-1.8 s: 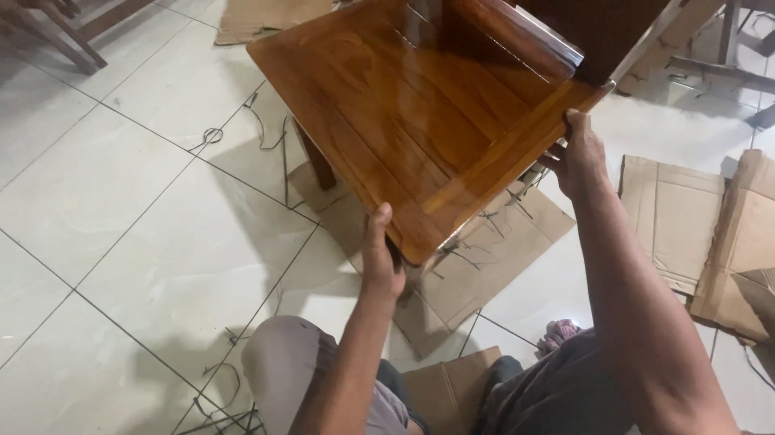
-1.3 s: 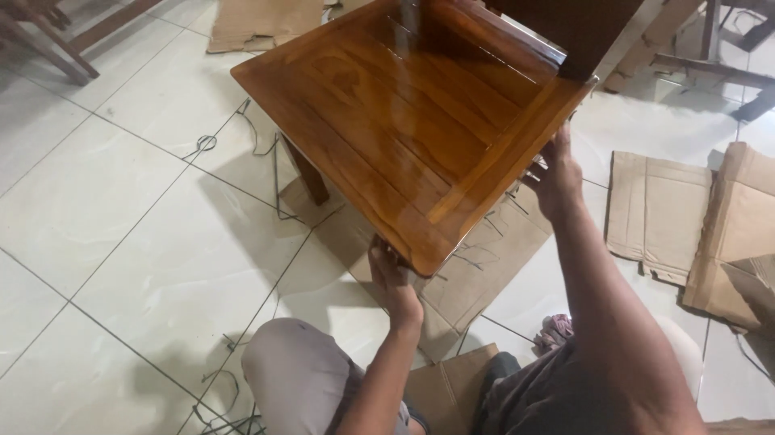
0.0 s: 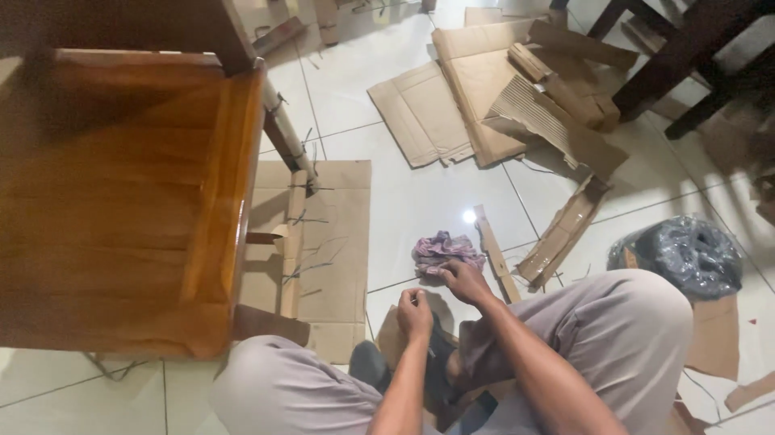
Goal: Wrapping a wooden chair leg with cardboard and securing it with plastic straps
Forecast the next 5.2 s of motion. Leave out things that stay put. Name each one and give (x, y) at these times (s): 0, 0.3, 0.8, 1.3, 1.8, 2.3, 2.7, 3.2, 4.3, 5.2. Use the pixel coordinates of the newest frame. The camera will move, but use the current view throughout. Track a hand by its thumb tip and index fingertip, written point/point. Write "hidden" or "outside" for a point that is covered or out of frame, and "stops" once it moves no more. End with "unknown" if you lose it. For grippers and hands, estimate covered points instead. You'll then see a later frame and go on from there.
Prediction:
long folded cardboard strip: (564, 232) (564, 232) (582, 227) (490, 195) (484, 188) (503, 166) (300, 322) stops
torn corrugated cardboard sheet: (555, 127) (555, 127) (555, 127) (555, 127) (555, 127) (555, 127) (555, 127) (555, 127) (347, 187) (250, 363)
left hand: (421, 292)/(420, 292) (423, 295)/(423, 293) (435, 297)/(436, 296) (436, 294)/(436, 293) (456, 293)/(454, 283) (481, 260)/(471, 236) (466, 263)/(479, 231) (454, 266)/(473, 233) (354, 259)/(341, 241) (239, 397)/(215, 388)
right hand: (440, 272)/(439, 270) (459, 270)/(456, 266) (525, 257)/(535, 254) (474, 266)/(472, 252) (499, 246)/(501, 240) (500, 237)/(507, 227) (502, 216)/(508, 215) (526, 154)/(529, 147) (384, 230)/(385, 211) (282, 316)/(279, 331)

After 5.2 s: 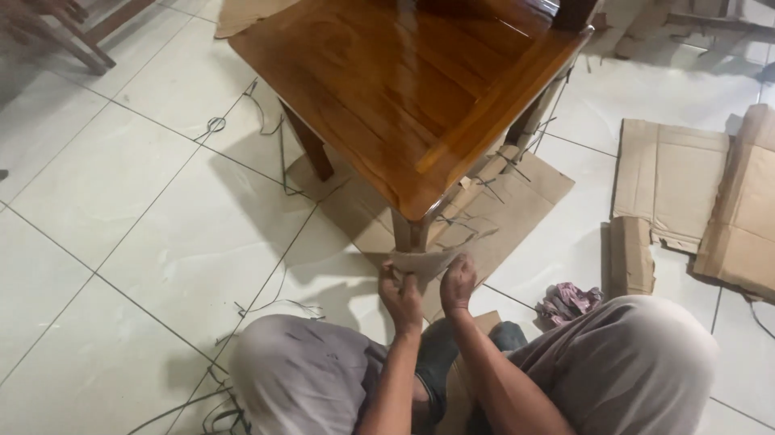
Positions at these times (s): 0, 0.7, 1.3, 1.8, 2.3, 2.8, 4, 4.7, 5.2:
torn corrugated cardboard sheet: (424, 263) (387, 242) (394, 234) (433, 219) (443, 217) (444, 220) (442, 222) stops
left hand: (412, 278)/(401, 258) (387, 250)/(374, 225) (429, 242)/(408, 213) (459, 233)/(443, 203) (469, 230)/(449, 199) (475, 235)/(450, 203) (464, 239)/(447, 204) stops
right hand: (468, 252)/(450, 261) (416, 247)/(427, 222) (399, 264)/(414, 248) (437, 250)/(434, 242) (440, 259)/(464, 218) (441, 259)/(460, 226) (444, 259)/(457, 236) (439, 262)/(450, 237) (441, 266)/(450, 252)

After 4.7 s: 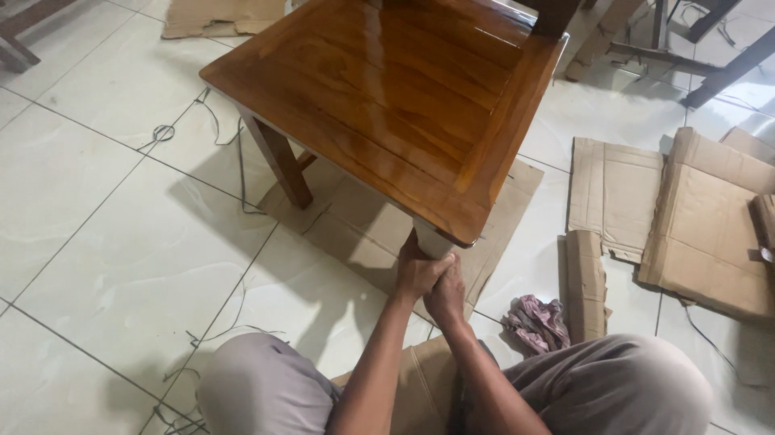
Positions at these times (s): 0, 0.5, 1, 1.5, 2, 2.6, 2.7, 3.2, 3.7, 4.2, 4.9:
torn corrugated cardboard sheet: (432, 243) (434, 246) (433, 246) (438, 250) (434, 251) (434, 254) (435, 255) (420, 257) stops
short black plastic strap: hidden hidden hidden hidden hidden hidden hidden hidden (240, 363) (240, 363) (269, 359)
left hand: (457, 259)/(434, 223) (460, 263)/(437, 225) (458, 263)/(429, 227) (462, 271)/(427, 227) (458, 274)/(417, 233) (457, 282)/(411, 239) (450, 276)/(407, 239) (382, 275)/(385, 272) (335, 313)/(337, 309) (293, 382)/(286, 383) (252, 353)/(234, 354)
right hand: (429, 280)/(439, 254) (429, 283)/(438, 269) (426, 280)/(442, 261) (428, 277)/(447, 253) (431, 278)/(440, 256) (428, 281)/(467, 250) (425, 285)/(470, 257) (419, 336)/(427, 340) (368, 346)/(374, 352) (332, 358)/(343, 361) (336, 361)/(334, 356)

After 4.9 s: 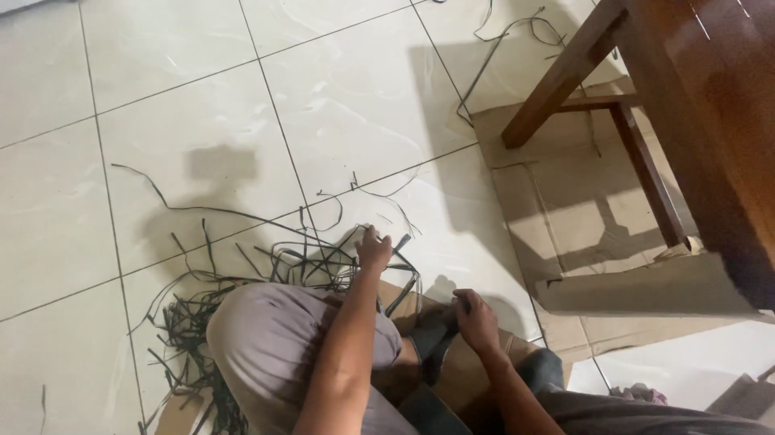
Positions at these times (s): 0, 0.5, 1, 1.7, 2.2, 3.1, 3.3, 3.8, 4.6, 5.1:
short black plastic strap: (394, 250) (432, 235) (439, 244) (439, 215) (465, 226) stops
long black plastic strap: hidden hidden hidden hidden (396, 258) (396, 258) (395, 259) (420, 265) (402, 238) (401, 247)
left hand: (388, 236)/(373, 225) (464, 256)/(470, 240) (465, 257)/(470, 248) (430, 226)/(423, 214) (396, 199)/(402, 186) (373, 280)/(376, 278) (379, 282)/(378, 274) (420, 276)/(424, 269) (391, 252)/(396, 240) (405, 261)/(409, 242)
right hand: (457, 303)/(456, 296) (482, 279)/(485, 269) (471, 269)/(463, 270) (455, 264)/(452, 258) (422, 278)/(424, 270) (422, 295)/(420, 288) (421, 296)/(416, 290) (431, 250)/(425, 258) (401, 253)/(402, 230) (413, 268)/(405, 232)

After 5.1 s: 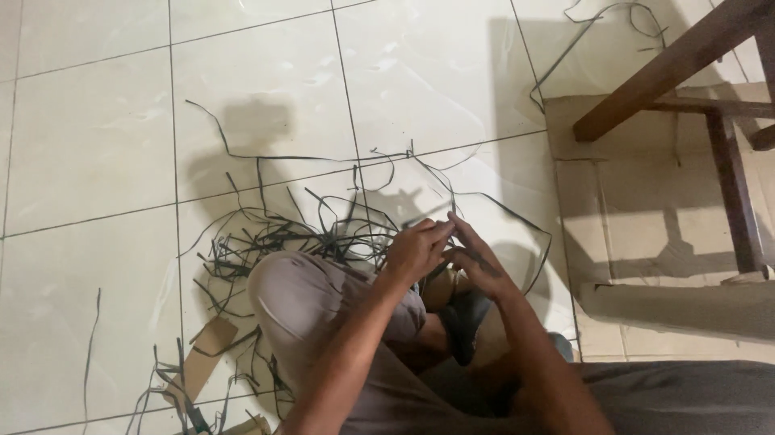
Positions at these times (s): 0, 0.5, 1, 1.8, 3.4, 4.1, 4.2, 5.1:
long black plastic strap: (446, 230) (503, 214) (497, 198) (516, 153) (499, 204) (461, 223) (466, 234) (492, 150)
left hand: (447, 245)/(454, 225) (410, 217)/(414, 217) (338, 186)/(336, 189) (386, 168)/(392, 156) (370, 167)/(372, 167) (451, 215)/(452, 212) (433, 192)/(436, 192) (444, 297)/(451, 286)
right hand: (454, 254)/(451, 213) (573, 218)/(572, 233) (631, 224)/(626, 223) (585, 199)/(580, 195) (536, 235)/(528, 246) (472, 238)/(470, 247) (489, 230)/(481, 235) (512, 264)/(535, 265)

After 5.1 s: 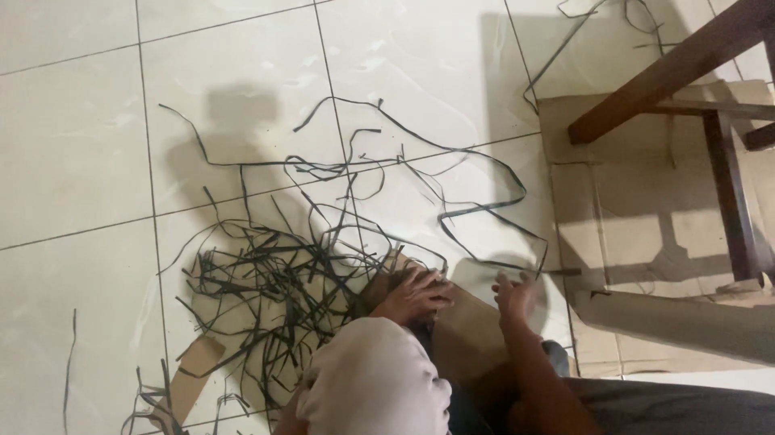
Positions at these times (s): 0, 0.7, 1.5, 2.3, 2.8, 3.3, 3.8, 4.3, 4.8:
tangled pile of black straps: (266, 290) (248, 293) (215, 305) (233, 314) (218, 295) stops
small bunch of black straps: hidden hidden hidden (170, 244) (404, 231) (439, 263) (465, 284) (466, 284) (457, 295)
left hand: (438, 309)/(445, 298) (353, 311)/(358, 292) (235, 310)/(193, 331) (142, 238)/(148, 229) (417, 219)/(423, 206) (411, 229)/(410, 227) (375, 220)/(368, 216) (443, 278)/(444, 265) (429, 284)/(429, 284)
right hand: (504, 273)/(527, 273) (493, 278)/(500, 275) (464, 280)/(469, 276) (457, 289)/(456, 283) (457, 270)/(448, 254) (464, 287)/(457, 289) (477, 300)/(477, 294) (476, 302)/(475, 294) (485, 304)/(484, 298)

